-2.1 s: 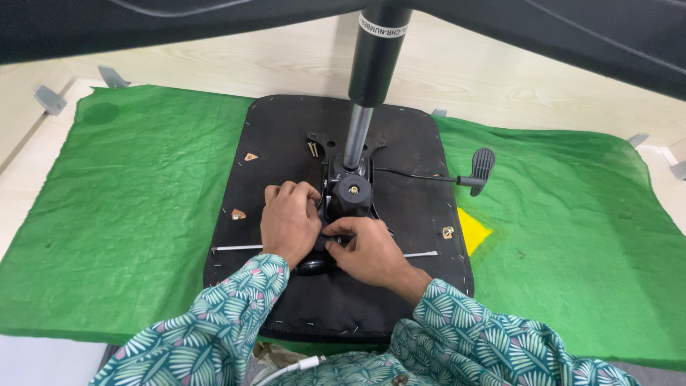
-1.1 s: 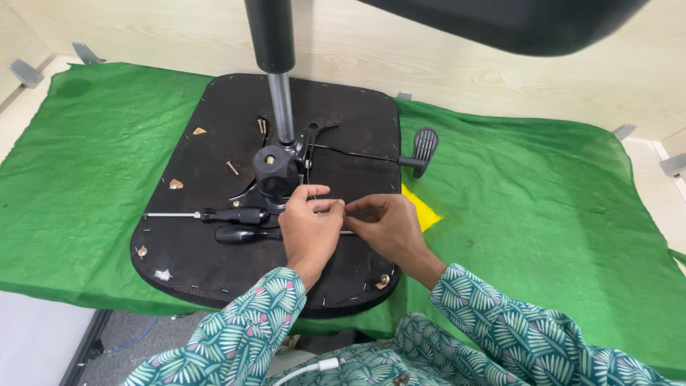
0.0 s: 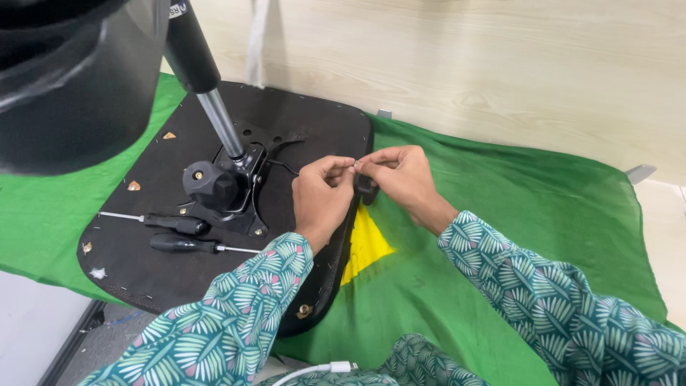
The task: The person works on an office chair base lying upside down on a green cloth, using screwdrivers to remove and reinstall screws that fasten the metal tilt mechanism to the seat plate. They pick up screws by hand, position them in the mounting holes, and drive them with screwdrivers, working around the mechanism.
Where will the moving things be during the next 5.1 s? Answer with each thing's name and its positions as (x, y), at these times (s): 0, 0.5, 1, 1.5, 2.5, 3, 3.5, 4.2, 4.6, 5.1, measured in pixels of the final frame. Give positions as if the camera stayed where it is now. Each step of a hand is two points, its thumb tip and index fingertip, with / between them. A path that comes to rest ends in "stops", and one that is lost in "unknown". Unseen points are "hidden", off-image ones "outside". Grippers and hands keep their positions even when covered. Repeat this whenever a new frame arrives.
brass screw: (355, 166) (353, 153) (349, 154) (348, 175) (345, 181) stops
left hand: (351, 169)/(353, 163) (350, 159)/(350, 154) (336, 167)/(346, 160) (344, 178)/(344, 176) (344, 183)/(343, 178) (345, 176)/(339, 175) (345, 177)/(337, 172) (346, 178)/(342, 176) (345, 175)/(338, 170) (347, 178)/(336, 169)
right hand: (362, 166)/(357, 167) (361, 155)/(358, 155) (358, 151)/(354, 151) (353, 167)/(355, 169) (350, 177)/(352, 175) (349, 172)/(350, 174) stops

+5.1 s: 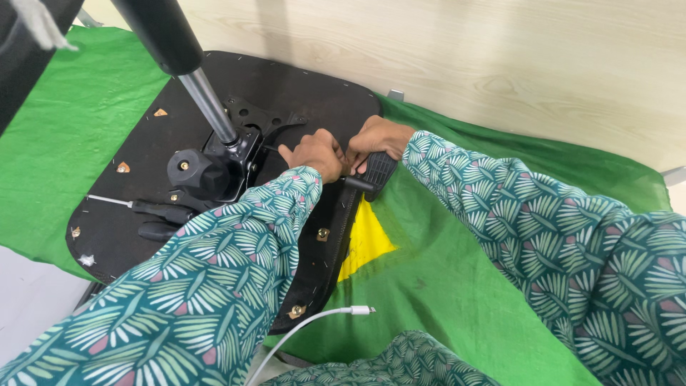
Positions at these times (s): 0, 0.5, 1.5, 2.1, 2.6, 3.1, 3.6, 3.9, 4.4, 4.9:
brass screw: hidden hidden hidden hidden (250, 222) (250, 222) (236, 228) (225, 227) (208, 226) (192, 232)
left hand: (348, 167)/(337, 156) (347, 166)/(340, 158) (349, 173)/(341, 163) (329, 170)/(325, 153) (231, 188)/(239, 183) (175, 190)/(144, 145) (198, 211)/(174, 158) (214, 208)/(190, 164) (220, 208)/(193, 166) (214, 211)/(190, 169)
right hand: (352, 160)/(351, 164) (352, 160)/(352, 163) (357, 136)/(353, 140) (323, 129)/(321, 124) (265, 189)/(266, 180) (237, 236)/(253, 207) (235, 219)/(244, 204) (228, 218)/(235, 213) (223, 214)/(233, 209) (247, 186)/(246, 182)

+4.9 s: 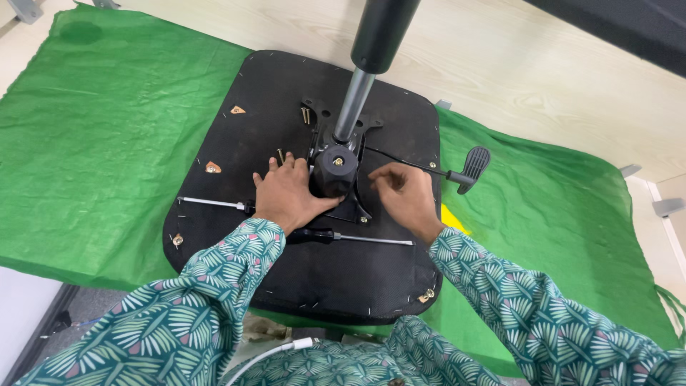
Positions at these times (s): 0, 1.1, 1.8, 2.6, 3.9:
screwdriver with rounded glossy black handle: (332, 236) (391, 175) (431, 153) (434, 153) (415, 177)
left hand: (342, 203)/(298, 165) (252, 186)/(262, 173) (333, 217)/(331, 201) (367, 219)/(367, 215) (360, 212)/(339, 216)
right hand: (380, 178)/(373, 175) (384, 186)/(393, 165) (416, 132)/(418, 151) (422, 131)/(420, 146) (383, 159)/(385, 171)

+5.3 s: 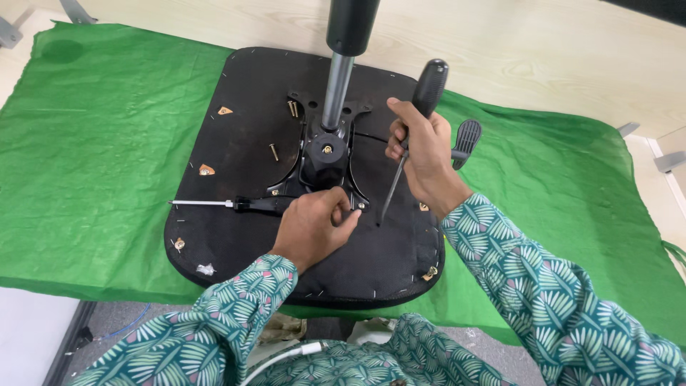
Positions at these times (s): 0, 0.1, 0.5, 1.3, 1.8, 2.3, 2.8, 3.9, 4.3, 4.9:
screwdriver with rounded glossy black handle: (413, 134) (419, 131) (415, 142) (409, 133) (395, 197) (396, 205) (396, 206) (405, 159) (416, 143) (412, 145)
left hand: (356, 216)/(340, 214) (357, 215)/(349, 201) (360, 211)/(358, 200) (360, 212)/(361, 185) (356, 211)/(348, 193) (358, 206)/(349, 201) (359, 204)/(346, 203) (340, 214)/(335, 203) (349, 222)/(342, 203) (360, 212)/(356, 205)
right hand: (393, 103)/(408, 125) (397, 98)/(409, 125) (397, 104)/(404, 135) (386, 94)/(387, 127) (367, 191)/(380, 192) (367, 202)/(371, 197) (367, 202)/(368, 199) (382, 130)/(397, 144) (400, 110)/(413, 138) (397, 127)/(401, 140)

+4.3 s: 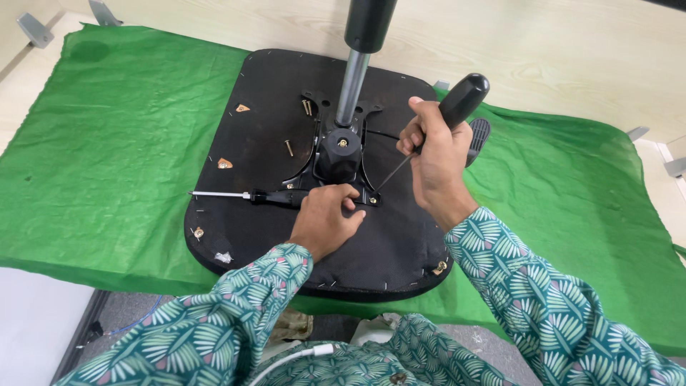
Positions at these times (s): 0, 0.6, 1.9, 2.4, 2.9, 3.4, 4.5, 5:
screwdriver with rounded glossy black handle: (432, 134) (426, 138) (396, 139) (404, 134) (405, 145) (400, 138) (364, 226) (355, 227)
left hand: (363, 213)/(357, 195) (372, 205)/(369, 198) (377, 201)/(370, 197) (376, 202)/(369, 198) (376, 199)/(374, 196) (374, 198)/(373, 201) (332, 239)/(343, 219) (296, 243)/(298, 228)
right hand: (417, 102)/(429, 129) (414, 119)/(417, 132) (371, 148)/(388, 136) (397, 140)/(394, 124) (389, 141)/(400, 138) (388, 142)/(394, 130) (363, 237)/(356, 220) (350, 239)/(350, 217)

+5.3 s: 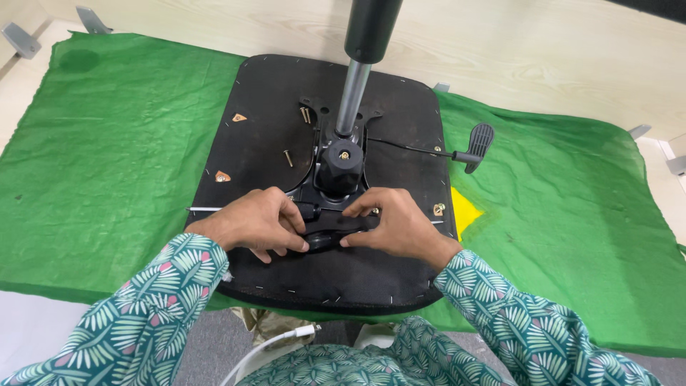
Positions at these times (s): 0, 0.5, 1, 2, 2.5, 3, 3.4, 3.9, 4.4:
brass screw: (303, 115) (303, 115) (308, 117) (313, 166) (358, 183) (473, 163) (492, 133) (452, 104) (422, 103)
left hand: (306, 247)/(299, 234) (296, 140)/(294, 135) (307, 134)/(312, 105) (317, 168)/(314, 165) (356, 174)/(350, 178) (469, 156)/(455, 153) (484, 131)/(471, 128) (443, 102)/(435, 100) (407, 119)/(402, 102)
right hand: (346, 242)/(350, 214) (361, 164)/(361, 180) (362, 152)/(366, 175) (374, 174)/(375, 187) (409, 195)/(402, 193) (454, 170)/(444, 164) (478, 139)/(470, 133) (445, 106)/(440, 102) (421, 105)/(416, 104)

